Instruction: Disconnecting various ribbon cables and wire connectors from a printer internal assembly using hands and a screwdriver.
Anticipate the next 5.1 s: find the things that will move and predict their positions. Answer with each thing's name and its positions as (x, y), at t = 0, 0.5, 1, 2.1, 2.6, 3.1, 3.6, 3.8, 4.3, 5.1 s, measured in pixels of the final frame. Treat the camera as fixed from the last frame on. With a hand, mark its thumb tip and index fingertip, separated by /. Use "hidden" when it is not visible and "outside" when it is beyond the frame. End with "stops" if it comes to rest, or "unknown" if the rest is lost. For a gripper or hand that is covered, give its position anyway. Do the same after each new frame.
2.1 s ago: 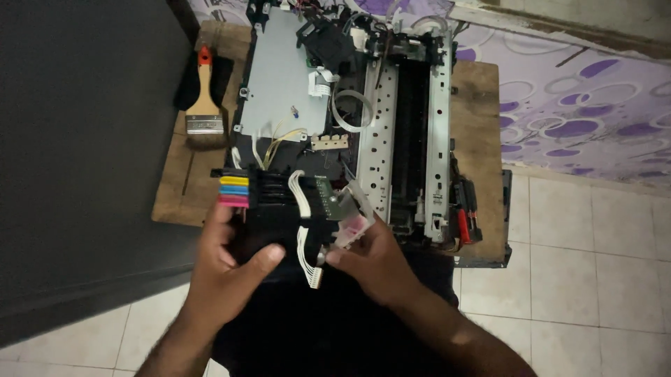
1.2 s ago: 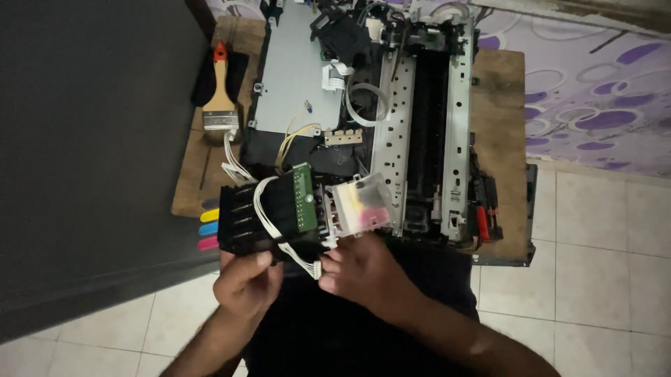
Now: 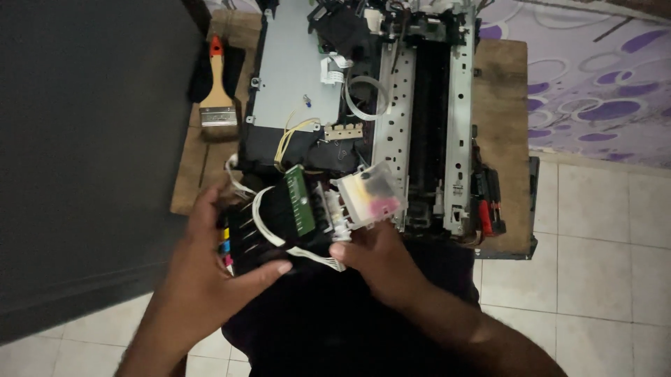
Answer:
black ink cartridge holder assembly with clear cover and white wires: (302, 214) (309, 209) (303, 211) (308, 211) (307, 209) (307, 215) (312, 221) (312, 222) (310, 225) (304, 216)
left hand: (285, 270)/(225, 184) (299, 262)/(264, 180) (292, 263)/(267, 191) (300, 267)/(288, 179) (302, 239)/(289, 182) (311, 259)/(287, 190) (307, 268)/(284, 180) (305, 266)/(290, 187) (300, 268)/(286, 194) (291, 257)/(279, 180)
right hand: (341, 254)/(331, 226) (339, 261)/(337, 231) (343, 270)/(341, 257) (348, 269)/(341, 233) (344, 280)/(339, 231) (388, 253)/(389, 221) (358, 238)/(338, 175) (361, 236)/(339, 174) (349, 261)/(340, 191) (353, 294)/(368, 286)

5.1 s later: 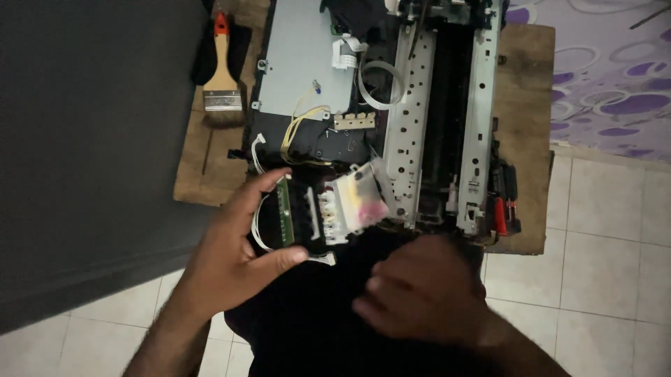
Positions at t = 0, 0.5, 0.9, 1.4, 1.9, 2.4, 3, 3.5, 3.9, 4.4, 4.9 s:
black ink cartridge holder assembly with clear cover and white wires: (312, 214) (306, 201) (304, 202) (301, 204) (297, 204) (294, 212) (298, 219) (298, 217) (299, 219) (302, 217) (296, 214)
small green sensor circuit board: hidden hidden (345, 243) (340, 266) (325, 253) (358, 228) (324, 218) (312, 215) (310, 216) (309, 212) (306, 211)
left hand: (298, 256)/(287, 174) (285, 231)/(280, 169) (280, 231)/(280, 171) (278, 236)/(277, 171) (278, 244)/(268, 172) (286, 258)/(254, 180) (291, 264)/(256, 186) (294, 263)/(254, 186) (297, 263)/(255, 187) (294, 262)/(256, 183) (292, 260)/(252, 182)
right hand: (360, 294)/(377, 287) (326, 267)/(335, 255) (333, 285)/(334, 274) (320, 324)/(320, 327) (313, 324)/(310, 328) (353, 250)/(363, 248) (336, 260)/(345, 239) (326, 260)/(331, 244) (323, 260)/(321, 235) (326, 255)/(320, 231) (322, 254)/(328, 226)

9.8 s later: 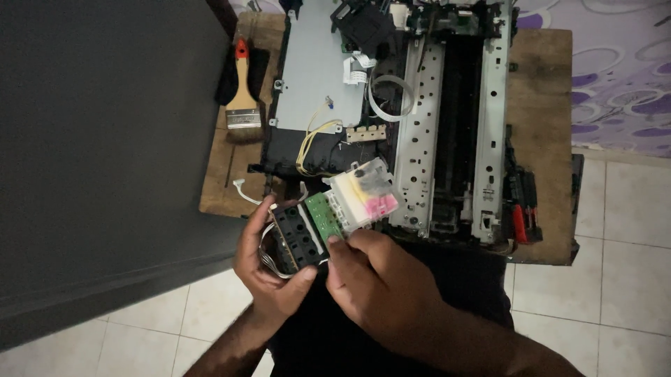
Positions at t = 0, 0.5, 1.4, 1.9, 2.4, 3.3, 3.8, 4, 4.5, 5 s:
black ink cartridge holder assembly with clear cover and white wires: (315, 227) (316, 227) (314, 227) (314, 225) (312, 221) (320, 222) (318, 220) (322, 220) (331, 222) (328, 234)
small green sensor circuit board: (325, 220) (326, 221) (321, 222) (322, 221) (319, 219) (328, 216) (327, 219) (329, 219) (338, 216) (345, 237)
left hand: (311, 267)/(268, 200) (311, 270)/(268, 198) (310, 271)/(268, 199) (308, 267)/(269, 196) (306, 264)/(265, 194) (317, 269)/(271, 194) (336, 277)/(249, 191) (335, 260)/(250, 194) (332, 249)/(246, 204) (311, 242)/(235, 216)
right hand: (340, 267)/(336, 240) (342, 264)/(341, 238) (337, 273)/(331, 246) (341, 274)/(334, 241) (336, 251)/(340, 251) (342, 256)/(348, 245) (346, 262)/(341, 246) (354, 273)/(346, 248) (361, 264)/(352, 245) (369, 267)/(370, 248)

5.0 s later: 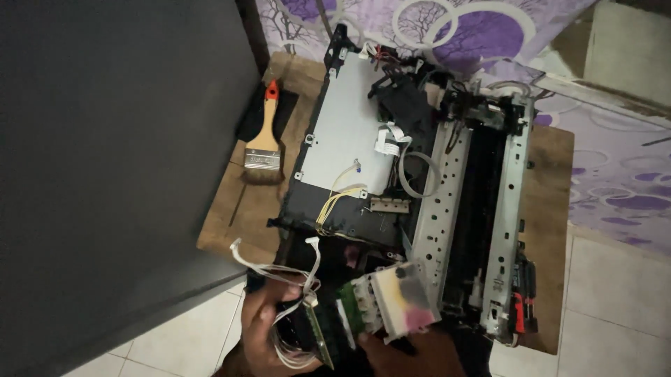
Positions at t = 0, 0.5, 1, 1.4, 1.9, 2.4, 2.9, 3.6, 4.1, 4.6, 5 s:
black ink cartridge holder assembly with clear cover and white wires: (342, 316) (338, 320) (335, 301) (349, 318) (354, 339) (342, 330) (342, 327) (342, 325) stops
small green sensor circuit board: (351, 310) (341, 320) (343, 300) (358, 316) (360, 335) (351, 326) (351, 323) (349, 322) (356, 317) stops
small notched metal bracket: (389, 205) (389, 205) (389, 205) (389, 205) (389, 205) (385, 215) (409, 204) (384, 234) (384, 234) (384, 234) hidden
small silver screw: (355, 162) (355, 162) (355, 162) (355, 162) (355, 162) (355, 162) (355, 162) (355, 162) (359, 172) (364, 197) (364, 307)
left hand: (327, 329)/(265, 310) (343, 347)/(250, 291) (339, 339)/(266, 258) (336, 352)/(273, 284) (285, 334)/(303, 315) (283, 333)/(277, 313) (298, 343)/(276, 308) (298, 346)/(278, 310) (328, 344)/(280, 284) (340, 351)/(274, 281) (343, 349)/(278, 277)
right hand: (375, 351)/(374, 325) (371, 363)/(365, 357) outside (529, 343)/(523, 351) (427, 224)/(411, 199) (404, 220)/(394, 204) (417, 201)/(414, 202) (389, 223)/(381, 207) (358, 169)/(355, 165) (363, 202)/(371, 201) (378, 326)/(376, 319)

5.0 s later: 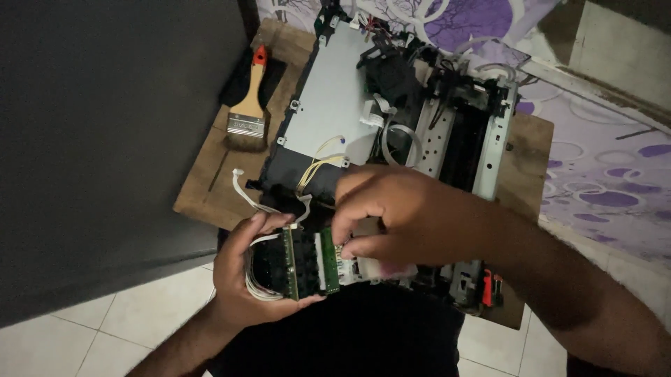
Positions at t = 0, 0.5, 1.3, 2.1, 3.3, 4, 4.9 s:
right hand: (353, 256)/(351, 252) (350, 265)/(349, 265) (357, 270)/(347, 269) (347, 271)/(348, 267) (348, 269)/(350, 268) (342, 274)/(343, 258) (340, 267)/(350, 264)

